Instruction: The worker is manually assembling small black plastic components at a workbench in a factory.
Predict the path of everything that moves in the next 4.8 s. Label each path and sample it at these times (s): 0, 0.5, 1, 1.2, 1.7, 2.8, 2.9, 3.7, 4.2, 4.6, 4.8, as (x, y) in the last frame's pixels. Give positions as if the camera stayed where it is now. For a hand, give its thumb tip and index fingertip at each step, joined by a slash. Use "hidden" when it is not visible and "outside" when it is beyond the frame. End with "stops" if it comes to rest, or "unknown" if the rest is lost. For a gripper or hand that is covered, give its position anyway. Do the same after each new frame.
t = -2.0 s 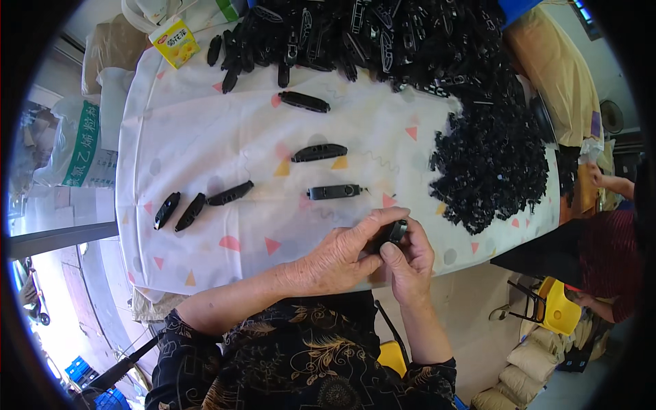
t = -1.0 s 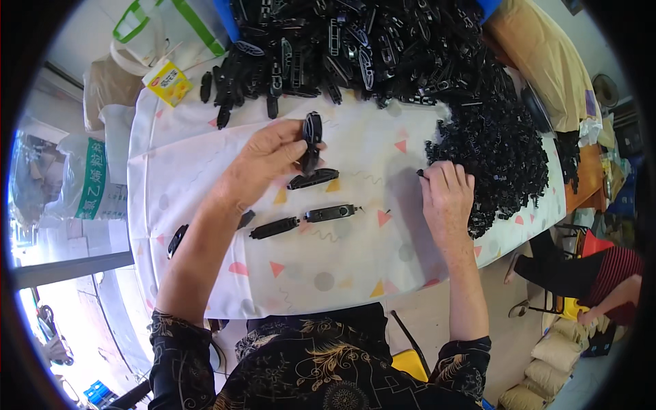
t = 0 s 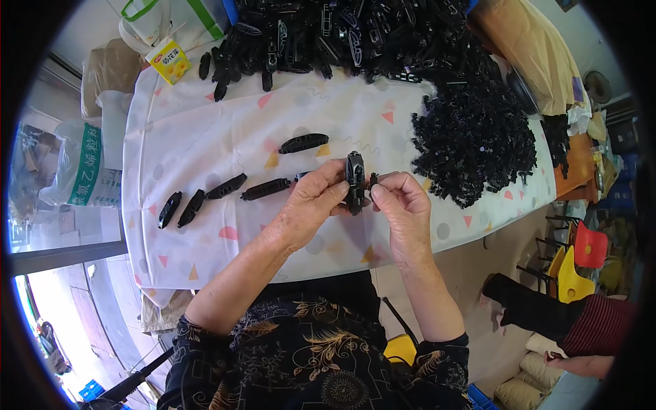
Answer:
black oblong plastic shell: (355, 182) (356, 188) (360, 187) (365, 187) (328, 194) hidden hidden hidden (314, 213) stops
black oblong plastic shell: hidden hidden hidden hidden hidden (373, 180) (373, 180) (346, 193) (367, 209) (376, 211) (376, 210)
small black plastic clip: hidden hidden hidden hidden hidden (384, 193) (382, 191) (379, 190) (375, 216) (375, 223) (373, 224)
left hand: (346, 184)/(360, 169) (349, 191)/(361, 171) (364, 213)/(360, 163) (365, 209)/(367, 158) (299, 202)/(337, 169) (369, 181)/(375, 180) (367, 178)/(374, 177) (334, 193)/(351, 187) (344, 216)/(364, 204) (358, 224)/(373, 210) (360, 224)/(373, 213)
right hand: (373, 191)/(378, 191) (365, 197)/(369, 200) (361, 199)/(365, 169) (362, 196)/(365, 170) (416, 160)/(421, 148) (405, 193)/(404, 182) (401, 191)/(401, 181) (394, 198)/(394, 192) (387, 231)/(382, 231) (379, 238)/(377, 239) (377, 238)/(375, 239)

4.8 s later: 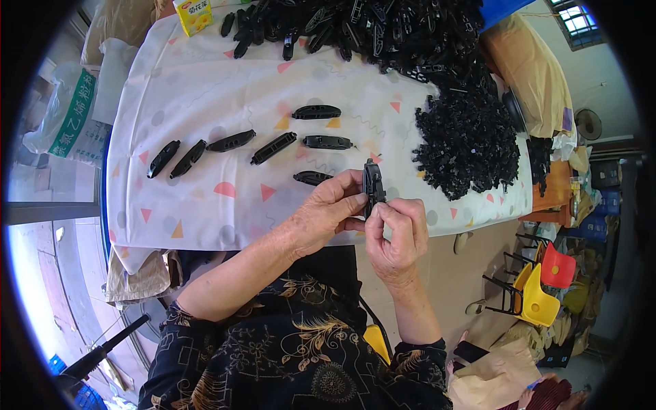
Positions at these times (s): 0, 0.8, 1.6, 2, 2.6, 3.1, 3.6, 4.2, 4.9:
black oblong plastic shell: (372, 190) (367, 192) (338, 171) (325, 100) stops
black oblong plastic shell: hidden hidden hidden hidden (339, 109) (376, 177) (377, 195) (354, 203) (368, 179)
small black plastic clip: hidden hidden hidden hidden (417, 147) (408, 179) hidden hidden hidden
left hand: (365, 193)/(378, 186) (363, 213)/(368, 173) (336, 168)/(358, 129) (327, 51)/(346, 49) (347, 112)/(350, 95) (373, 166)/(387, 164) (379, 185)/(388, 184) (358, 223)/(373, 194) (370, 201)/(385, 156)
right hand: (378, 210)/(382, 207) (369, 195)/(380, 182) (355, 161)/(357, 144) (422, 139)/(426, 130) (429, 147)/(427, 142) (412, 184)/(414, 182) (396, 214)/(399, 207) (379, 215)/(384, 196) (373, 188)/(378, 162)

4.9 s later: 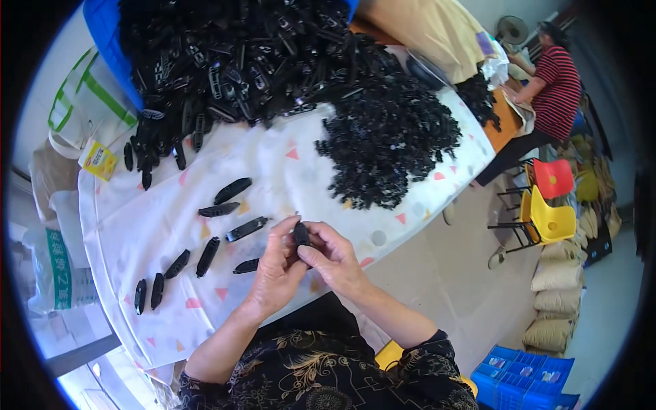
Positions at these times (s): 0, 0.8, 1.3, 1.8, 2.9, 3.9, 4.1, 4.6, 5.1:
black oblong plastic shell: (301, 237) hidden hidden hidden (195, 270) stops
black oblong plastic shell: (218, 209) (208, 214) (212, 232) (217, 252) stops
black oblong plastic shell: hidden hidden hidden hidden (295, 241) (330, 286) (329, 288) (327, 275) (309, 273)
small black plastic clip: hidden hidden hidden (340, 162) (350, 233) (343, 285) (341, 285) hidden hidden
left hand: (307, 261)/(297, 218) (250, 202)/(266, 186) (222, 244)/(231, 230) (210, 218)/(208, 206) (290, 246)/(292, 222) (328, 288)/(332, 263) (329, 290)/(331, 268) (327, 282)/(327, 256) (312, 284)/(309, 256)
right hand: (299, 253)/(295, 225) (335, 188)/(339, 180) (331, 182)/(326, 175) (340, 165)/(337, 158) (361, 245)/(357, 249) (351, 293)/(344, 304) (353, 292)/(345, 301) (345, 292)/(342, 296) (325, 294)/(326, 293)

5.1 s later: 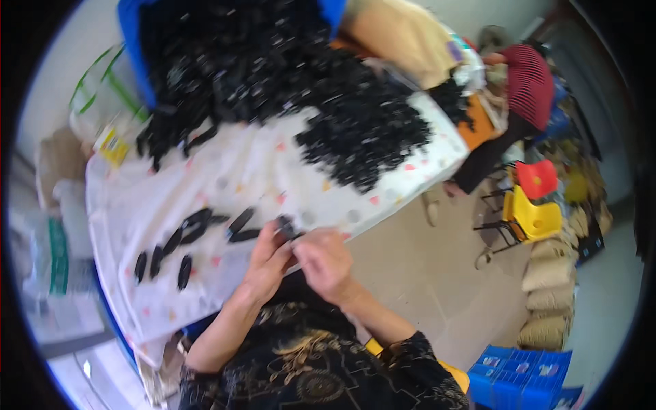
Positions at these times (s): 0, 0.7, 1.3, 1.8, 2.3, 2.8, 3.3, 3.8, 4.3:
black oblong plastic shell: (287, 230) (288, 241) (274, 227) (244, 225) stops
black oblong plastic shell: hidden hidden hidden hidden (246, 182) (293, 236) (287, 239) (284, 264) (287, 271)
small black plastic clip: hidden hidden hidden hidden (306, 197) (312, 233) (304, 231) hidden hidden
left hand: (291, 245)/(289, 222) (300, 261)/(287, 224) (277, 243)/(278, 211) (195, 147)/(198, 139) (245, 182)/(246, 176) (288, 237)/(296, 223) (288, 243)/(293, 228) (288, 256)/(303, 248) (294, 269)/(305, 252)
right hand: (301, 250)/(301, 245) (292, 249)/(288, 227) (288, 229)/(286, 213) (318, 176)/(320, 170) (314, 209)/(317, 204) (321, 242)/(319, 239) (315, 239)/(311, 235) (306, 245)/(294, 246) (307, 255)/(294, 253)

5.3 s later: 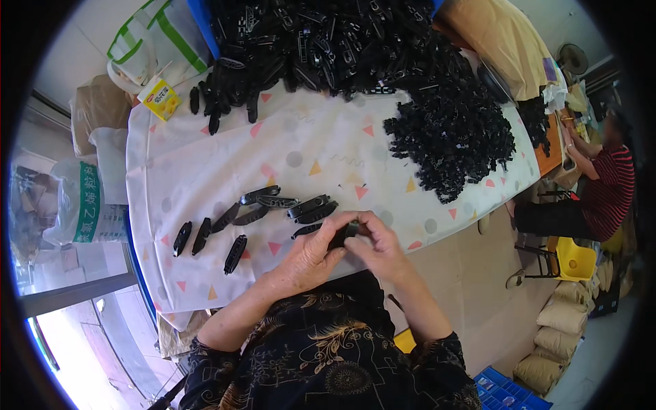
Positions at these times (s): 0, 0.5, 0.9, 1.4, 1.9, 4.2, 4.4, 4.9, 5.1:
black oblong plastic shell: (341, 235) (261, 252) stops
black oblong plastic shell: hidden hidden (253, 97) (337, 194) (359, 209) (365, 209) (345, 203) (284, 148) (284, 148)
black oblong plastic shell: hidden hidden hidden (254, 109) (254, 109) (254, 109) (254, 109) (257, 101) (303, 125)
small black plastic clip: hidden hidden hidden (402, 156) (373, 199) hidden hidden hidden hidden
small black plastic clip: hidden hidden hidden (388, 157) (388, 157) (388, 157) (388, 157) (389, 156) (399, 176)
left hand: (342, 250)/(349, 212) (259, 120)/(246, 105) (251, 111)/(242, 104) (347, 206)/(338, 191) (377, 228)/(363, 195) (362, 232)/(366, 192) (344, 218)/(349, 194) (252, 116)/(246, 106) (306, 145)/(299, 139)
right hand: (352, 236)/(352, 213) (420, 166)/(426, 158) (410, 159)/(413, 153) (403, 162)/(404, 158) (383, 205)/(382, 198) (364, 220)/(359, 206) (379, 198)/(379, 180) (394, 160)/(398, 154) (408, 175)/(408, 167)

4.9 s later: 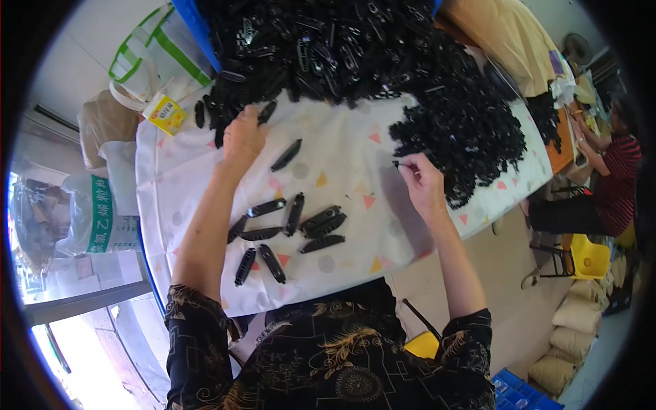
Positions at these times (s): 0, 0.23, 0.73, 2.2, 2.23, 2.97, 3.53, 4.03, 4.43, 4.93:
black oblong plastic shell: (266, 113) (311, 136) (381, 213) (382, 220) (382, 219) (311, 196) (264, 182) stops
black oblong plastic shell: hidden hidden hidden hidden hidden hidden hidden (344, 133) (369, 179) (374, 187)
small black plastic clip: (399, 164) (409, 185) (405, 212) hidden hidden hidden hidden hidden hidden hidden
small black plastic clip: hidden hidden hidden hidden hidden hidden (420, 172) (388, 182) (379, 188) hidden
left hand: (262, 128)/(255, 118) (315, 156)/(308, 150) (391, 232)/(375, 211) (384, 238)/(382, 197) (385, 238)/(382, 197) (287, 179)/(289, 168) (299, 101)/(314, 91) (339, 137)/(336, 129) (368, 184)/(366, 166) (369, 201)/(369, 175)
right hand: (404, 168)/(408, 161) (418, 184)/(418, 175) (410, 218)/(410, 211) (382, 229)/(380, 210) (382, 228)/(380, 208) (430, 157)/(430, 150) (423, 170)/(424, 166) (390, 186)/(391, 181) (384, 194)/(383, 188) (385, 200)/(384, 193)

